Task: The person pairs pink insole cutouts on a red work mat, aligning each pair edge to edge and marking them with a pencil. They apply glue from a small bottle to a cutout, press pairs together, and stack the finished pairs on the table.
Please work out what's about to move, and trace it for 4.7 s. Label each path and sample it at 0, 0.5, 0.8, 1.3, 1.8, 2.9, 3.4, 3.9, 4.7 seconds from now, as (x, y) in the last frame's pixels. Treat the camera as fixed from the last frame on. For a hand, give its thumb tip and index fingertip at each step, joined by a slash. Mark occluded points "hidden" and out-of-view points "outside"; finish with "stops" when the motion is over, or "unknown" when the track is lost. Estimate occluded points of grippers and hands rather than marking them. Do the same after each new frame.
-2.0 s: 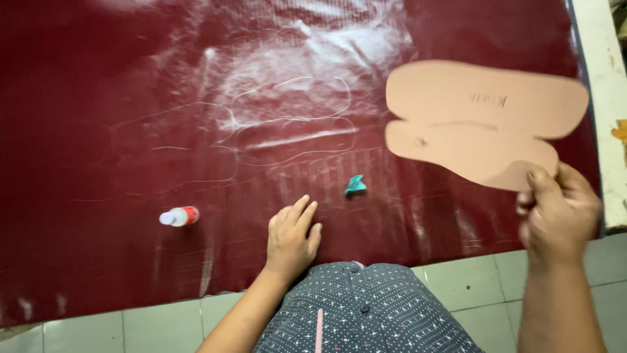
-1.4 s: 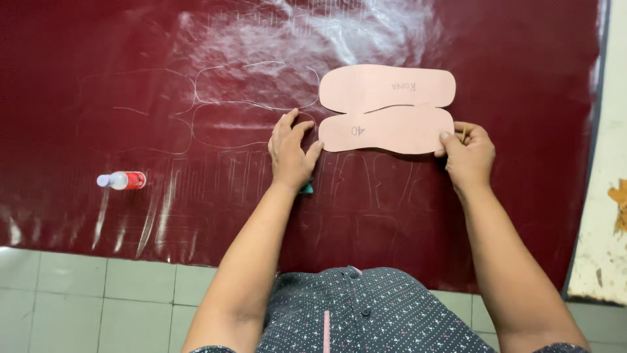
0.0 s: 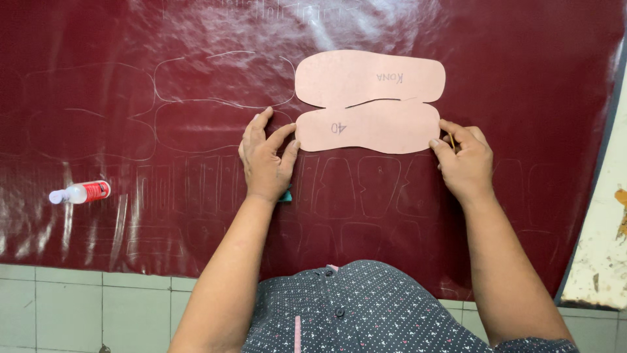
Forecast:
pink double insole template: (369, 102) (362, 106) (360, 107) (360, 106) (365, 104) (383, 100) (350, 86) (351, 88) (358, 104)
thin yellow pencil: (452, 142) (446, 147) (444, 147) (446, 148) (450, 148) hidden hidden (433, 123) (449, 137)
left hand: (300, 142)/(295, 125) (291, 150)/(284, 131) (289, 150)/(283, 131) (289, 149)/(284, 130) (292, 148)/(289, 128) (287, 147)/(286, 128) (281, 150)/(276, 131) (290, 150)/(285, 128) (287, 150)/(272, 130)
right hand: (433, 142)/(439, 125) (426, 147)/(433, 130) (424, 148)/(431, 131) (425, 148)/(431, 130) (432, 145)/(435, 128) (460, 135)/(473, 124) (331, 168)/(341, 140) (412, 139)/(430, 111) (420, 153)/(435, 132)

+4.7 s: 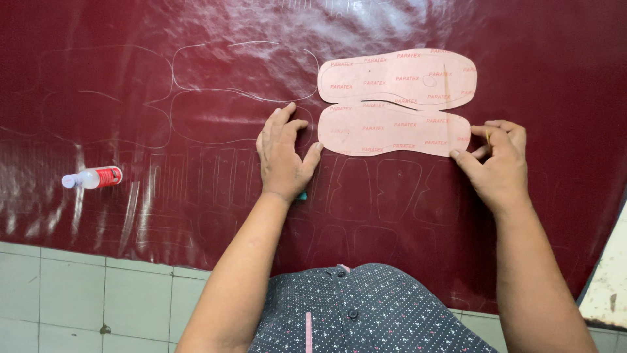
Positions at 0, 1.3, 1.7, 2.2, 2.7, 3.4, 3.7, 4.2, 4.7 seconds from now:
pink double insole template: (396, 102) (396, 101) (408, 98) (406, 102) (392, 99) (393, 97) (394, 95) (397, 94) (401, 92)
thin yellow pencil: (488, 139) (489, 136) (487, 133) (483, 130) (480, 126) (483, 134) (487, 135) (491, 133) (494, 131)
left hand: (319, 147)/(306, 126) (321, 145)/(317, 126) (344, 149)/(339, 121) (341, 149)/(333, 140) (310, 141)/(303, 118) (309, 140)/(307, 118) (312, 138)/(309, 117) (315, 138)/(312, 117) (316, 137)/(315, 116)
right hand: (455, 154)/(472, 134) (463, 149)/(471, 131) (442, 184)/(432, 161) (466, 138)/(463, 120) (454, 133)/(466, 122) (462, 146)/(467, 115) (469, 145)/(470, 115) (471, 144)/(472, 115) (473, 143)/(476, 114)

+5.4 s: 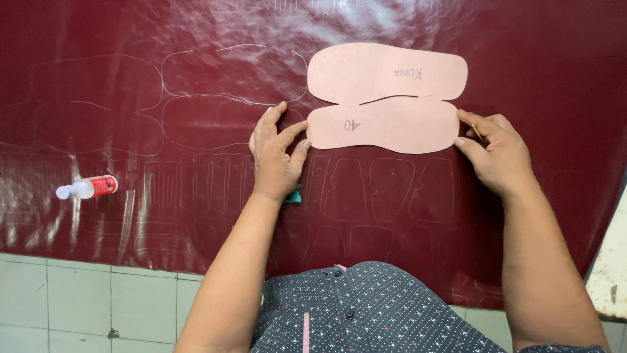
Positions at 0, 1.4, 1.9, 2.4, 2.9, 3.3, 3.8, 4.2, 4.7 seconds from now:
left hand: (309, 144)/(306, 125) (307, 145)/(305, 124) (308, 144)/(305, 125) (309, 144)/(306, 125) (309, 144)/(306, 124) (308, 146)/(312, 131) (388, 180)/(393, 142) stops

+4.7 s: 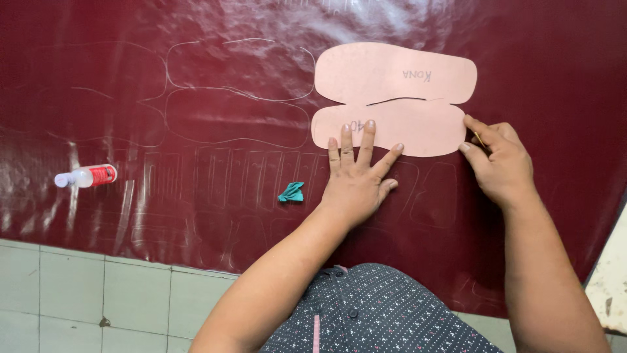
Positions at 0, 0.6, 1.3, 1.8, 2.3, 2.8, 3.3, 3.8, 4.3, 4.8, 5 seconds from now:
pink double insole template: (392, 99) (384, 96) (375, 90) (373, 86) (380, 83) (389, 78) (397, 75) (394, 77) (389, 73) (392, 71) (389, 66)
thin yellow pencil: (479, 139) (401, 119) (297, 93) (337, 79) (378, 81) (476, 69) (490, 78) (481, 126) hidden hidden hidden
left hand: (395, 185)/(401, 145) (388, 182)/(394, 141) (379, 178)/(376, 149) (379, 175)/(382, 131) (381, 170)/(388, 126) (382, 144)/(390, 115) (394, 125)/(395, 118) (409, 91)/(384, 119) (412, 66)/(392, 113) (399, 91)/(381, 112) (374, 117)/(377, 110)
right hand: (465, 147)/(466, 121) (408, 112)/(399, 104) (295, 101)/(299, 93) (337, 73)/(342, 70) (381, 76)/(385, 76) (475, 64)/(472, 68) (491, 74)/(486, 75) (475, 127)/(480, 128) (366, 123)/(365, 116) (333, 140)/(332, 132) (385, 159)/(379, 148)

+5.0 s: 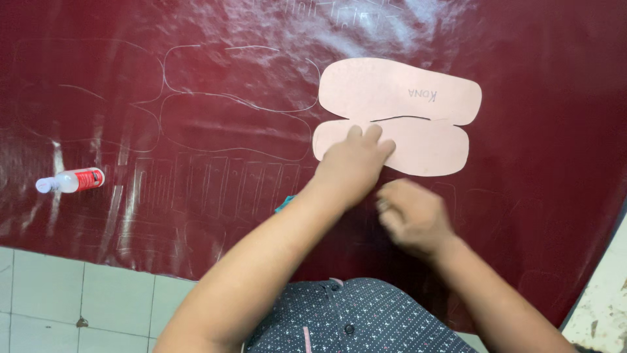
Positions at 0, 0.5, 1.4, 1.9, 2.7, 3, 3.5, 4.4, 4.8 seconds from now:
pink double insole template: (396, 117) (397, 116) (394, 115) (395, 114) (390, 112) (387, 111) (387, 109) (400, 112) (416, 199)
thin yellow pencil: hidden hidden hidden hidden (353, 111) hidden hidden (478, 125) (485, 191)
left hand: (378, 164)/(381, 156) (331, 163)/(321, 136) (325, 161)/(319, 137) (327, 164)/(330, 137) (370, 178)/(367, 136) (368, 179)/(362, 138) (366, 176)/(365, 134) (380, 179)/(379, 137) (385, 249)/(388, 213)
right hand: (387, 208)/(382, 197) (446, 160)/(472, 134) (441, 159)/(466, 137) (444, 159)/(467, 135) (356, 111)/(356, 102) (330, 107)/(331, 100) (348, 39)/(354, 32) (475, 123)/(475, 122) (510, 193)/(509, 180)

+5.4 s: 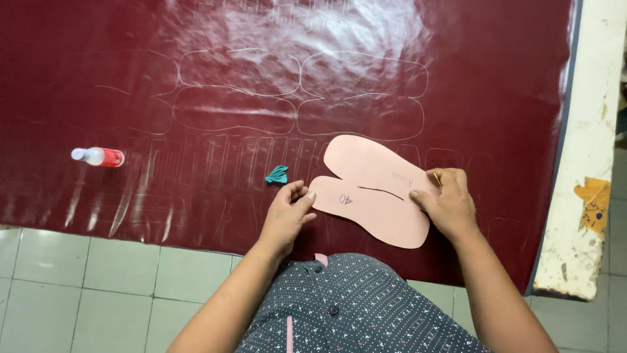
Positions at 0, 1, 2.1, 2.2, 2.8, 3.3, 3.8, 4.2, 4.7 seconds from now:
pink double insole template: (376, 190) (308, 215) (373, 189) (418, 161) (493, 107) (485, 96) (487, 101) (476, 112) (424, 155)
thin yellow pencil: (437, 179) (402, 190) (449, 237) (490, 213) (556, 146) hidden hidden hidden hidden
left hand: (311, 192)/(306, 183) (262, 253)/(266, 254) (292, 240)/(299, 227) (307, 237)/(311, 220) (444, 135)/(435, 111) (434, 122)/(429, 105) (434, 132)/(434, 111) (392, 221)/(386, 201) (324, 277)/(319, 259)
right hand: (414, 193)/(432, 175) (393, 195)/(400, 185) (428, 229)/(428, 224) (467, 203)/(469, 198) (535, 144)/(552, 135) (524, 139)/(535, 130) (520, 143)/(535, 132) (510, 149)/(537, 125) (465, 181)/(486, 156)

